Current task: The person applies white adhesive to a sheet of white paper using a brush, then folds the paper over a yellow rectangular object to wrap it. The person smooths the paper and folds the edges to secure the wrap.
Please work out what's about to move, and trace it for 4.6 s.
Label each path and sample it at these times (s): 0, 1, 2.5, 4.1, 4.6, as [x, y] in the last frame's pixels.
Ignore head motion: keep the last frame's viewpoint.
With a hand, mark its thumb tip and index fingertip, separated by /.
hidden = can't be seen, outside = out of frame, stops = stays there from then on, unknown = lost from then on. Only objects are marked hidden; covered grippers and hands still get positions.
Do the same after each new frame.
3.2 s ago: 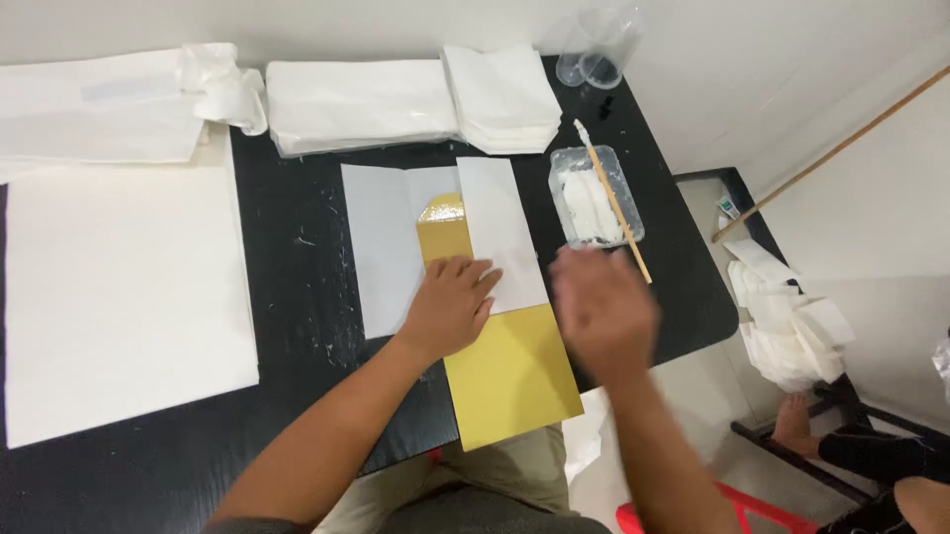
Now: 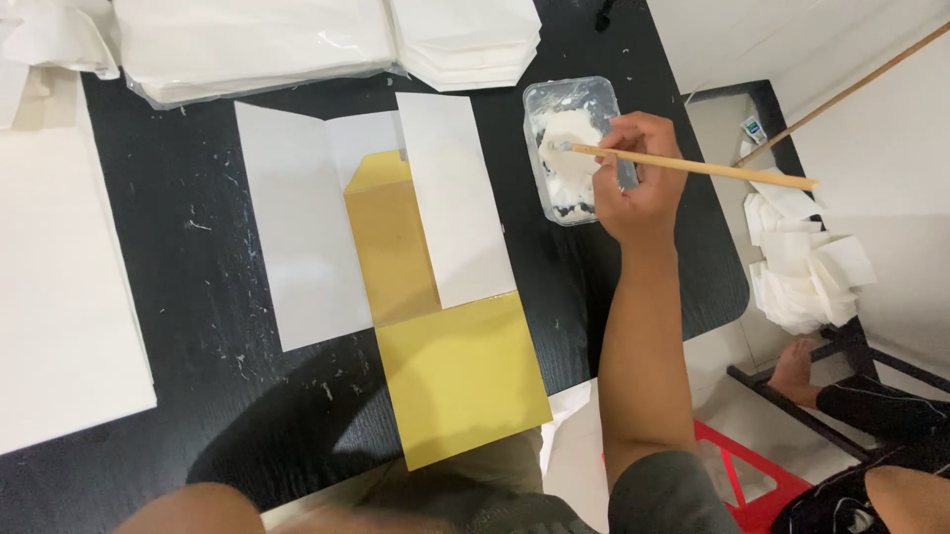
long wooden glue brush: [686, 165] [734, 150] [395, 241] [398, 241] [390, 244]
right hand: [611, 154]/[615, 126] [704, 140]/[730, 116] [336, 275]/[330, 249] [330, 271]/[326, 252] [325, 279]/[322, 260]

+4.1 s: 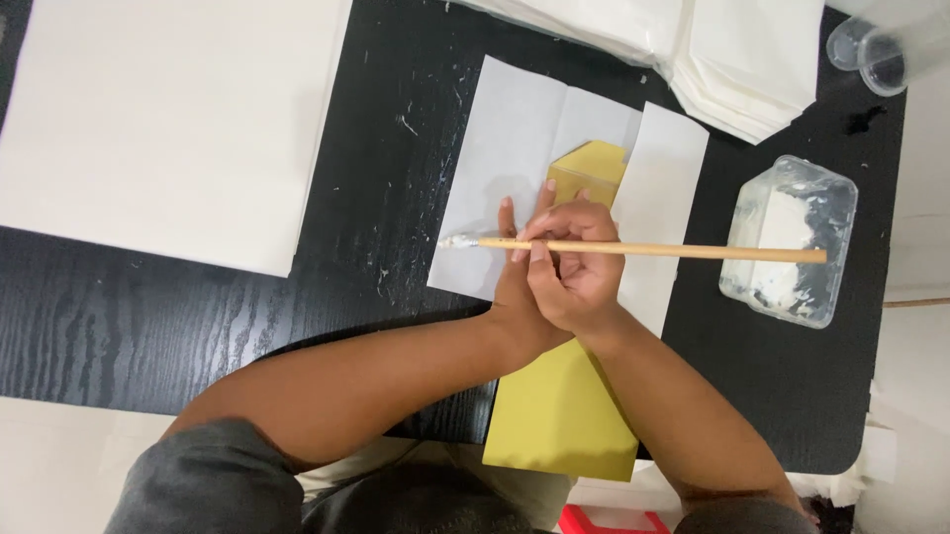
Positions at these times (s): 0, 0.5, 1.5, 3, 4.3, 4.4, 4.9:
long wooden glue brush: [635, 249] [635, 251] [641, 222] [647, 219] [648, 219] [646, 216] [669, 97]
left hand: [519, 261]/[523, 256] [515, 261]/[520, 236] [582, 292]/[577, 223] [588, 289]/[586, 220] [581, 294]/[588, 227] [580, 292]/[586, 227] [608, 290]/[605, 232]
right hand: [532, 239]/[544, 220] [532, 247]/[542, 227] [550, 218]/[561, 199] [547, 217]/[557, 202] [554, 204]/[564, 190] [556, 206]/[567, 192] [576, 89]/[584, 80]

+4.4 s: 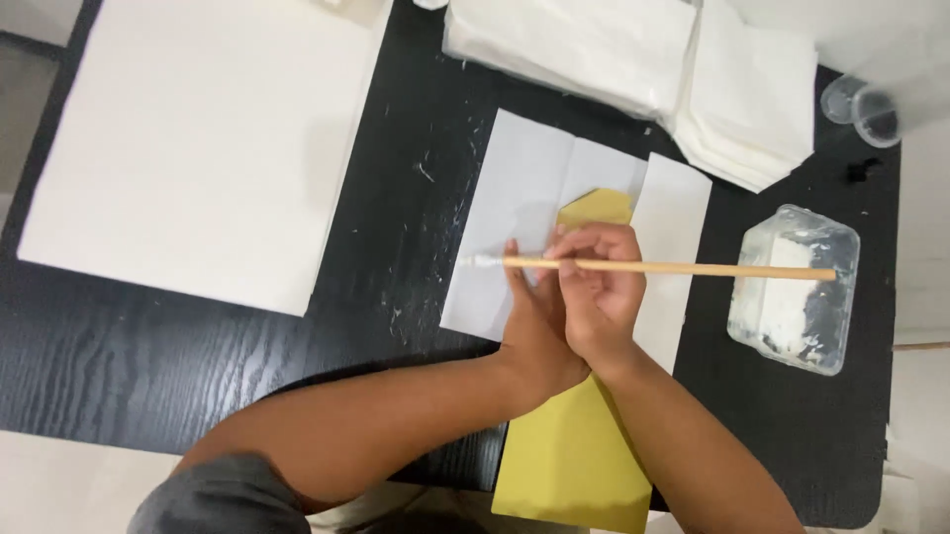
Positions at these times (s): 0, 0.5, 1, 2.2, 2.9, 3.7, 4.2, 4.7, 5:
long wooden glue brush: [650, 267] [670, 160] [633, 124] [646, 165] [668, 138] [695, 191] outside outside outside
left hand: [586, 336]/[591, 272] [614, 335]/[610, 277] [613, 332]/[614, 273] [610, 335]/[608, 274] [612, 333]/[610, 274] [614, 333]/[615, 270] [612, 331]/[622, 265] stops
right hand: [563, 255]/[573, 242] [582, 150]/[589, 141] [552, 166]/[567, 139] [536, 201]/[546, 181] [564, 158]/[577, 136] [615, 203]/[634, 176] outside outside [930, 263]/[937, 254]

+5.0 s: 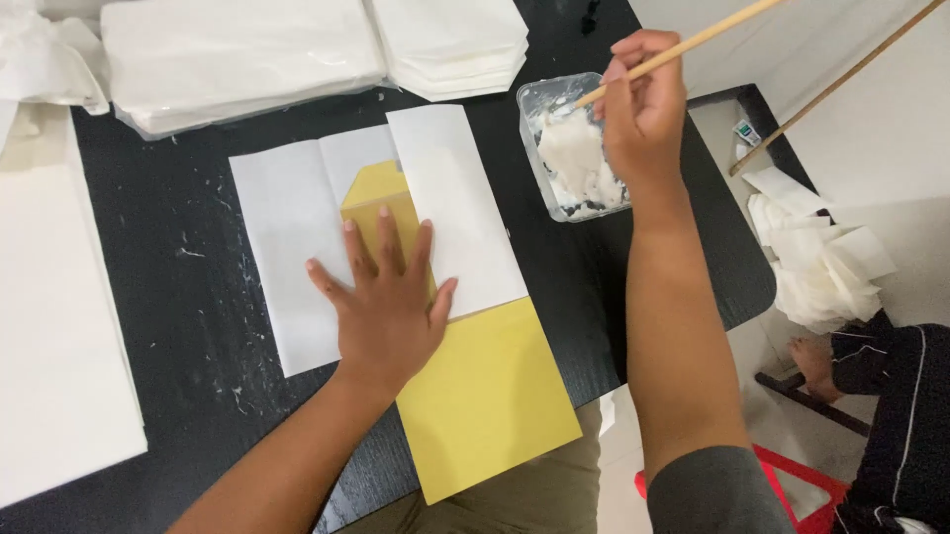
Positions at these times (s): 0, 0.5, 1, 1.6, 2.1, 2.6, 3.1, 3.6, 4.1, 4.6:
long wooden glue brush: [668, 55] [689, 36] [711, 37] [719, 40] [704, 49] [692, 55] [705, 38] [731, 33] [755, 50] [698, 76]
right hand: [618, 64]/[616, 54] [606, 68]/[600, 58] [625, 62]/[619, 54] [639, 64]/[636, 35] [636, 73]/[641, 39] [635, 72]/[641, 36] [648, 58]/[651, 34] [652, 62]/[652, 38] [696, 54]/[702, 38] [700, 60]/[716, 44]

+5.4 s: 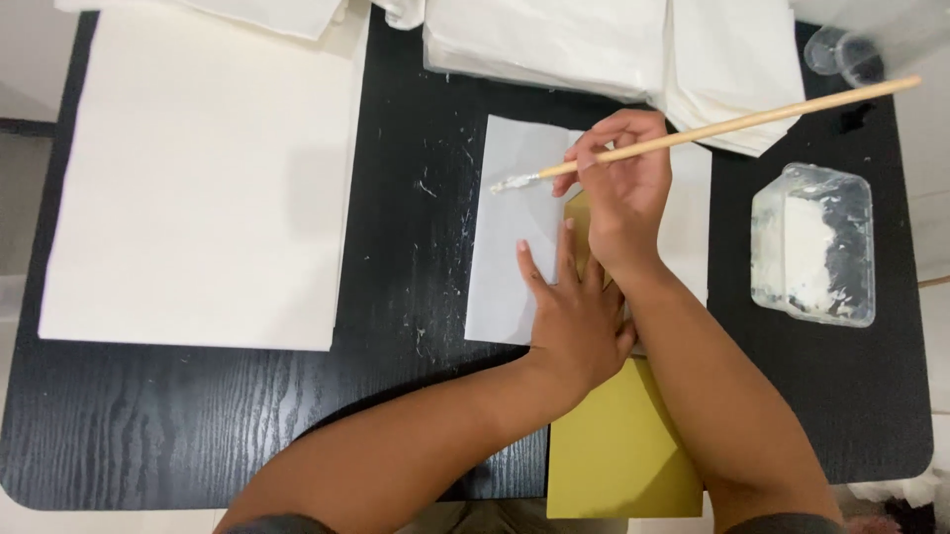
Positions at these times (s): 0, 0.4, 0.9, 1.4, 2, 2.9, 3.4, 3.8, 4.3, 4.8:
long wooden glue brush: [704, 132] [681, 135] [683, 140] [679, 139] [670, 137] [674, 143] [672, 142] [664, 138] [672, 152] [681, 152]
right hand: [584, 152]/[607, 128] [578, 156]/[594, 131] [579, 147]/[588, 135] [566, 159]/[579, 136] [559, 163]/[578, 131] [561, 165]/[574, 138] [566, 177]/[577, 143] [560, 186]/[567, 158] [562, 169]/[576, 145] [567, 160]/[578, 154]

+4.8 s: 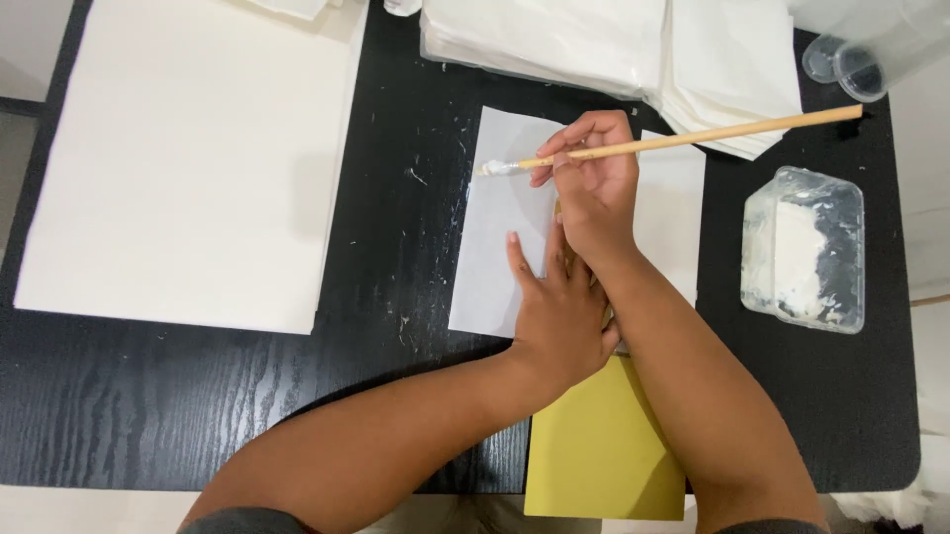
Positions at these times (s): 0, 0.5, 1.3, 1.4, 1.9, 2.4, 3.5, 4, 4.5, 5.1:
long wooden glue brush: [669, 141] [700, 131] [676, 142] [673, 144] [655, 171] [644, 170] [655, 90] [666, 97] [661, 114] [656, 135]
left hand: [621, 318]/[608, 245] [622, 317]/[606, 249] [622, 318]/[608, 261] [622, 318]/[606, 260] [618, 321]/[598, 260] [616, 323]/[592, 263] [626, 316]/[610, 247] [624, 316]/[609, 243] [622, 317]/[607, 256] [623, 313]/[610, 246]
right hand: [555, 147]/[566, 140] [577, 127]/[597, 128] [574, 144]/[596, 116] [569, 144]/[592, 114] [546, 173]/[556, 140] [531, 192]/[532, 166] [546, 119]/[548, 114] [544, 121]/[547, 121] [537, 138]/[540, 119] [539, 130]/[522, 121]

